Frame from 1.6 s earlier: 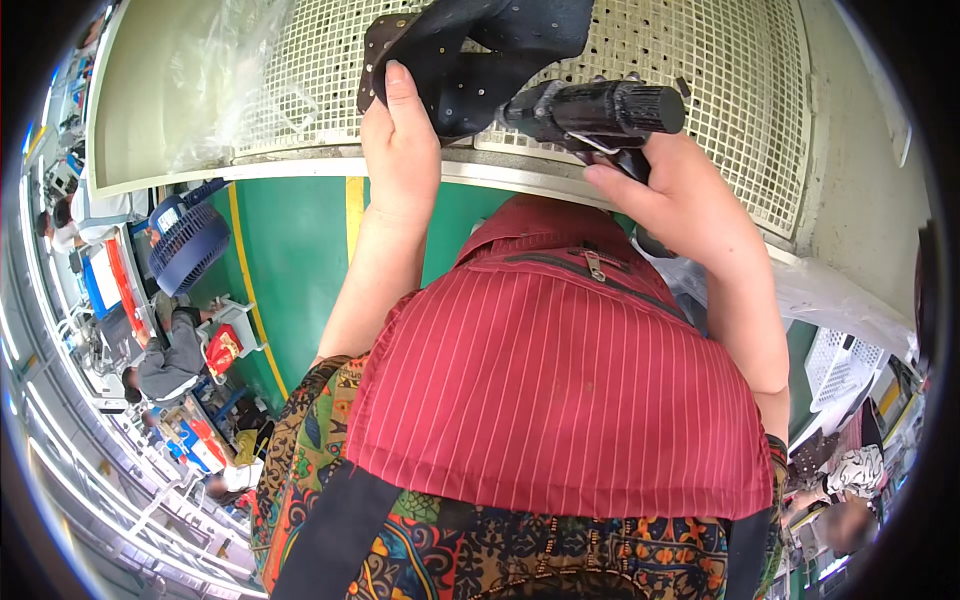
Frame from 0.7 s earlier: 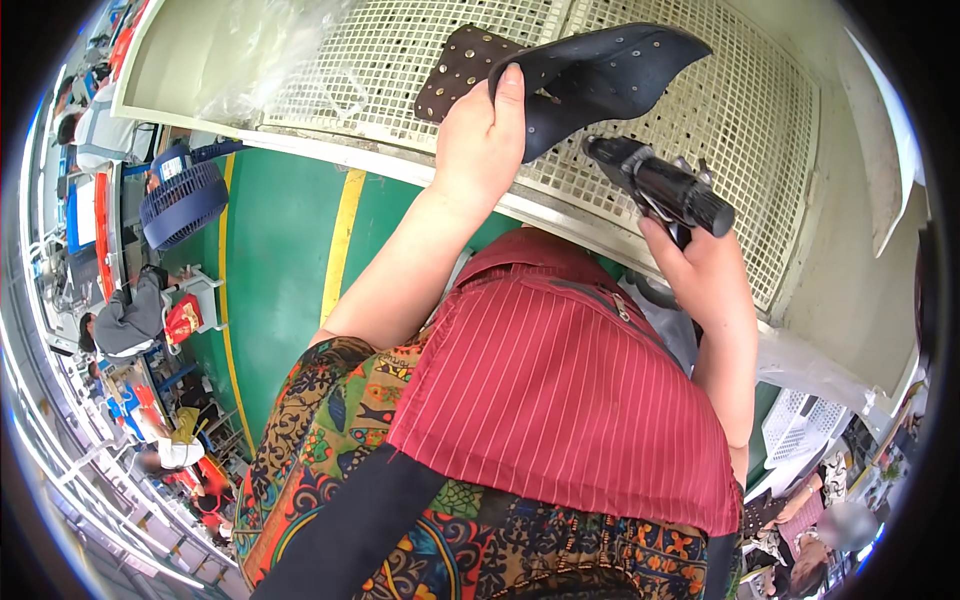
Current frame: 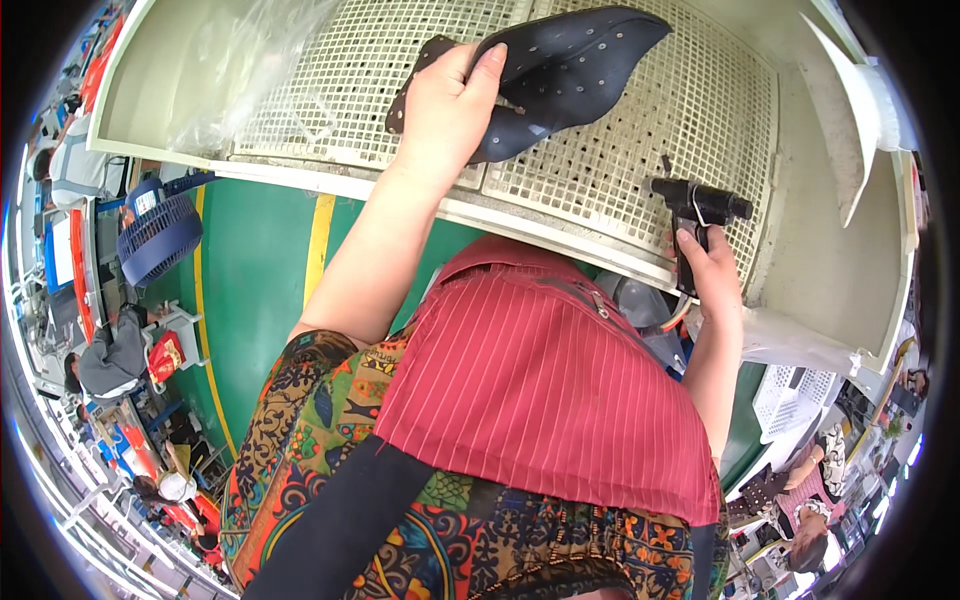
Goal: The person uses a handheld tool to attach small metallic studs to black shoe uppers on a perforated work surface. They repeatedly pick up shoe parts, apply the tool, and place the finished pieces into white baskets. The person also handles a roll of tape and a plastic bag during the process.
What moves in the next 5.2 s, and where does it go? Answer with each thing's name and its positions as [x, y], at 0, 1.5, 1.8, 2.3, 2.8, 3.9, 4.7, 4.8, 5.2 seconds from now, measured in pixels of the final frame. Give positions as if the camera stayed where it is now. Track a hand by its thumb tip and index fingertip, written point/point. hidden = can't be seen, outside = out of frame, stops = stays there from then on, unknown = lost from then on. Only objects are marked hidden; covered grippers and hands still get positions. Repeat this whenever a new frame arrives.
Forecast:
black handheld spray gun: [699, 206] [753, 202] [753, 202] [753, 202] [727, 214] [731, 104] [722, 174] [716, 164] [713, 179]
studded brown and black shoe upper: [543, 78] [548, 58] [523, 45] [578, 79] [601, 71] [606, 60] [582, 91] stops
left hand: [501, 48]/[500, 59] [410, 95]/[468, 80] [394, 54]/[422, 34] outside [631, 1]/[634, 11] outside/[636, 8] [581, 38]/[599, 29] [567, 45]/[586, 34] [564, 47]/[583, 33]
right hand: [684, 229]/[679, 230] outside outside [613, 116]/[591, 114] [721, 255]/[730, 250] [691, 140]/[717, 128] [701, 213]/[716, 187] [692, 196]/[708, 171] [695, 214]/[713, 192]

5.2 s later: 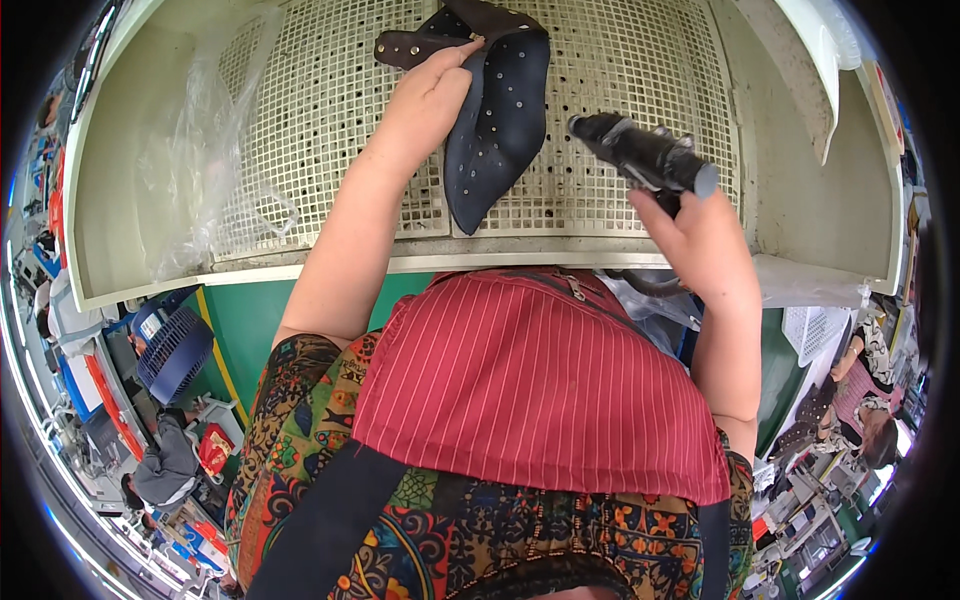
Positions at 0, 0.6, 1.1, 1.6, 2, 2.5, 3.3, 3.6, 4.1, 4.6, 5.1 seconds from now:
black handheld spray gun: [645, 154] [663, 150] [707, 194] stops
studded brown and black shoe upper: [497, 112] [487, 112] [590, 181] [765, 408] [812, 499] [738, 541] [728, 529] [728, 529] [728, 529] hidden hidden
studded brown and black shoe upper: hidden hidden [729, 503] [729, 503] [729, 503] [729, 503] [737, 492] [769, 513] [839, 500] [775, 398] [597, 238]
left hand: [461, 74]/[478, 47] [445, 62]/[462, 39] [631, 79]/[633, 101] [830, 385]/[841, 374] [829, 483]/[861, 446] [795, 373]/[810, 362] [772, 379]/[782, 371] [771, 384]/[779, 379] [778, 459]/[806, 422] [766, 405]/[786, 379] [524, 218]/[535, 190]
right hand: [638, 195]/[652, 165] [654, 193]/[660, 178] [718, 244]/[755, 206] [805, 392]/[811, 396] [810, 510]/[820, 505] [736, 570]/[733, 571] [745, 472]/[739, 475] [777, 518]/[769, 516] [857, 504]/[865, 484] [839, 448]/[873, 418] [563, 280]/[582, 258]

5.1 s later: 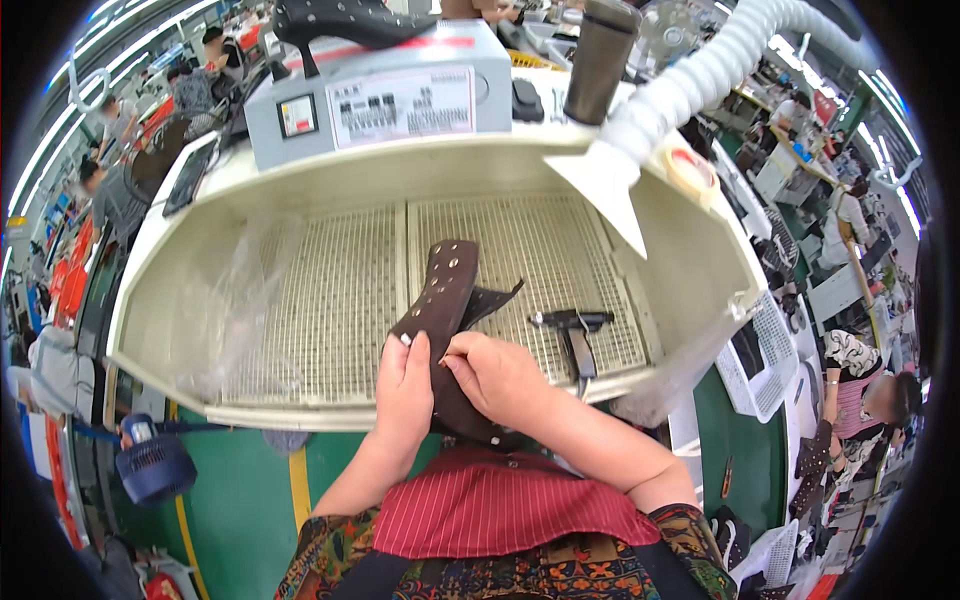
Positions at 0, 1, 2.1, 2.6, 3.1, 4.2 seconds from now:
studded brown and black shoe upper: [447, 322] [400, 270] [370, 306] [337, 311] [328, 335] [405, 299]
left hand: [421, 335]/[429, 324] [399, 286]/[399, 273] [454, 366]/[418, 269] [438, 339]/[435, 294] [287, 310]/[296, 276] [391, 263]/[390, 266]
right hand: [447, 368]/[455, 351] [436, 268]/[418, 244] [511, 283]/[499, 260] [469, 336]/[428, 293] [422, 368]/[426, 364] [583, 325]/[603, 308]

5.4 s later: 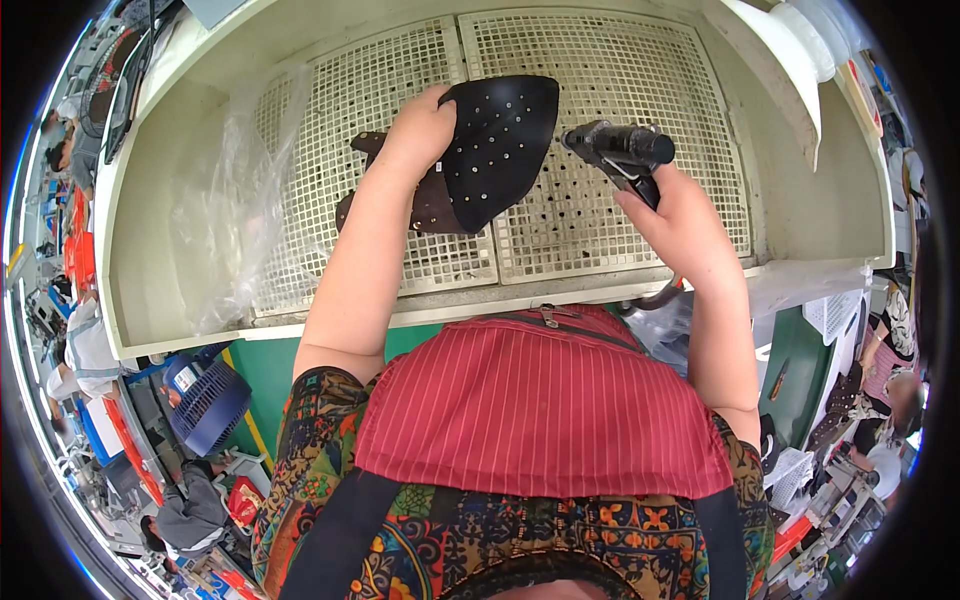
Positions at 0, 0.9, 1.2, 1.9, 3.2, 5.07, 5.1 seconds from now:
black handheld spray gun: [619, 150] [652, 193] [641, 205] [540, 215] [655, 175] [644, 199] [644, 199]
studded brown and black shoe upper: [483, 153] [489, 167] [477, 181] [448, 205] [488, 167] [509, 154] [501, 152]
left hand: [449, 103]/[452, 94] [468, 134]/[467, 126] [436, 174]/[440, 162] [405, 217]/[404, 198] [466, 141]/[460, 131] [467, 221]/[494, 209] [461, 218]/[486, 203]
right hand: [625, 194]/[631, 160] [647, 245]/[654, 215] [627, 260]/[629, 238] [552, 265]/[544, 225] [642, 227]/[648, 201] [548, 57]/[542, 38] [545, 57]/[539, 38]

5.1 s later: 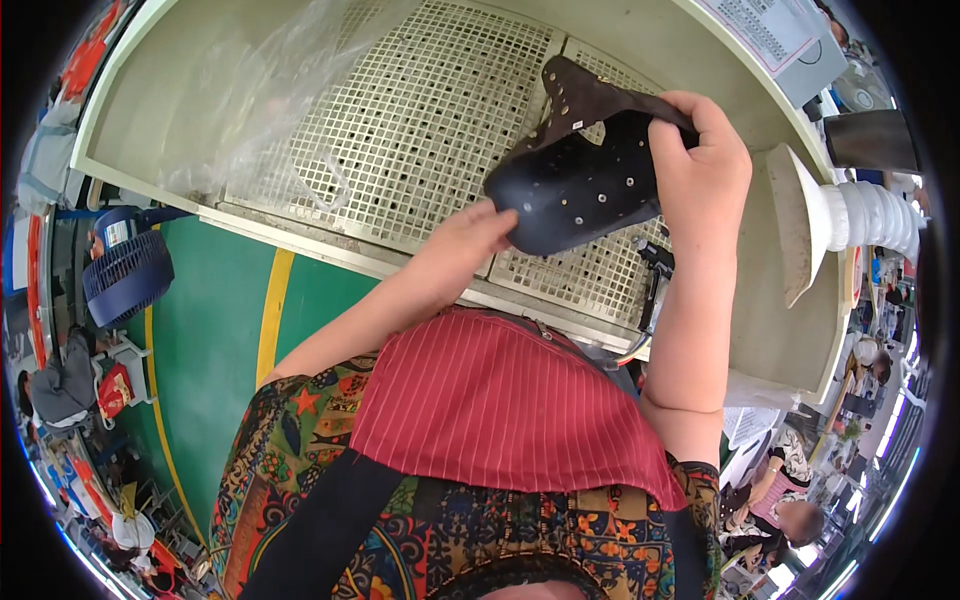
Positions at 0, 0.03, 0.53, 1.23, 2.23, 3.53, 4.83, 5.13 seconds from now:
black handheld spray gun: [657, 264] [657, 264] [657, 264] [657, 264] [687, 262] [682, 238] [657, 295] [667, 296]
studded brown and black shoe upper: [582, 172] [577, 168] [488, 157] [516, 167] [539, 150] [556, 160] [550, 176] [549, 176]
left hand: [505, 208]/[524, 210] [501, 202]/[522, 201] [486, 66]/[502, 61] [559, 90]/[558, 90] [592, 84]/[583, 93] [614, 101]/[591, 103] [580, 132]/[560, 134] [578, 132]/[561, 133]
right hand: [670, 124]/[671, 108] [668, 122]/[669, 106] [550, 184]/[536, 177] [582, 102]/[589, 92] [663, 277]/[652, 260] [652, 267]/[675, 241] [640, 327]/[651, 298] [645, 330]/[658, 304]

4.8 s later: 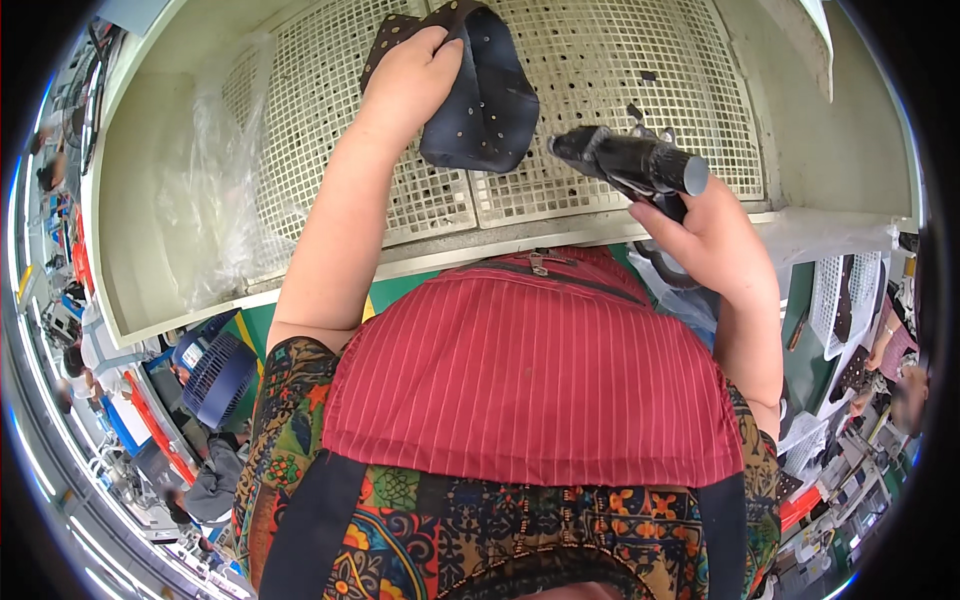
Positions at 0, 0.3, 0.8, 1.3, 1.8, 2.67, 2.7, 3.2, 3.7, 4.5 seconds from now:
black handheld spray gun: [630, 162] [649, 156] [668, 114] [641, 154] [688, 135] [702, 136] stops
studded brown and black shoe upper: [474, 97] [475, 97] [473, 92] [477, 91] [537, 86] [863, 451] [860, 456] [807, 457] [819, 458] hidden
studded brown and black shoe upper: [843, 303] [843, 303] [843, 303] [843, 303] [843, 303] [843, 303] [843, 303] [843, 303] [843, 303] [903, 424]
left hand: [456, 42]/[450, 55] [455, 43]/[450, 53] [436, 35]/[439, 40] [442, 37]/[443, 33] [496, 9]/[508, 14] [867, 395]/[893, 345] [866, 385]/[889, 337] [829, 295]/[847, 273] [819, 329]/[820, 320] [856, 352]/[867, 292]
right hand: [642, 209]/[640, 166] [651, 209]/[655, 168] [652, 155]/[660, 138] [627, 207]/[637, 161] [694, 161]/[701, 144] [853, 466]/[857, 458] [851, 475]/[855, 467] [811, 476]/[810, 478] [852, 332]/[854, 327] unknown

